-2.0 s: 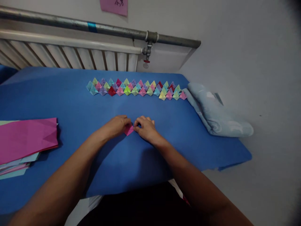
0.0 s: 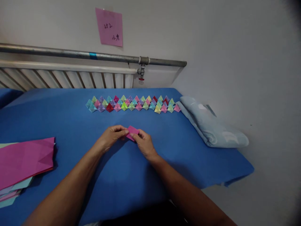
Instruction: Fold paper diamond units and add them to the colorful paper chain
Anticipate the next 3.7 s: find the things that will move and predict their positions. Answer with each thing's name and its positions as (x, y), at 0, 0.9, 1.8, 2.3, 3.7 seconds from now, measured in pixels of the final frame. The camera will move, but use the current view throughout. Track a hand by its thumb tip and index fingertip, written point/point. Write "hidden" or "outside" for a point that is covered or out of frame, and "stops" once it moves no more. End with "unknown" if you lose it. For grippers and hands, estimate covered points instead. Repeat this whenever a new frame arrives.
small pink folded paper: (132, 133) (131, 136) (133, 142) (132, 142) (133, 139)
left hand: (130, 132)/(128, 133) (127, 135)/(128, 136) (128, 147)/(130, 144) (131, 146)/(133, 143) (131, 138)/(129, 142)
right hand: (131, 133)/(132, 137) (132, 136)/(130, 137) (136, 144)/(133, 141) (135, 144)/(133, 143) (137, 138)/(138, 143)

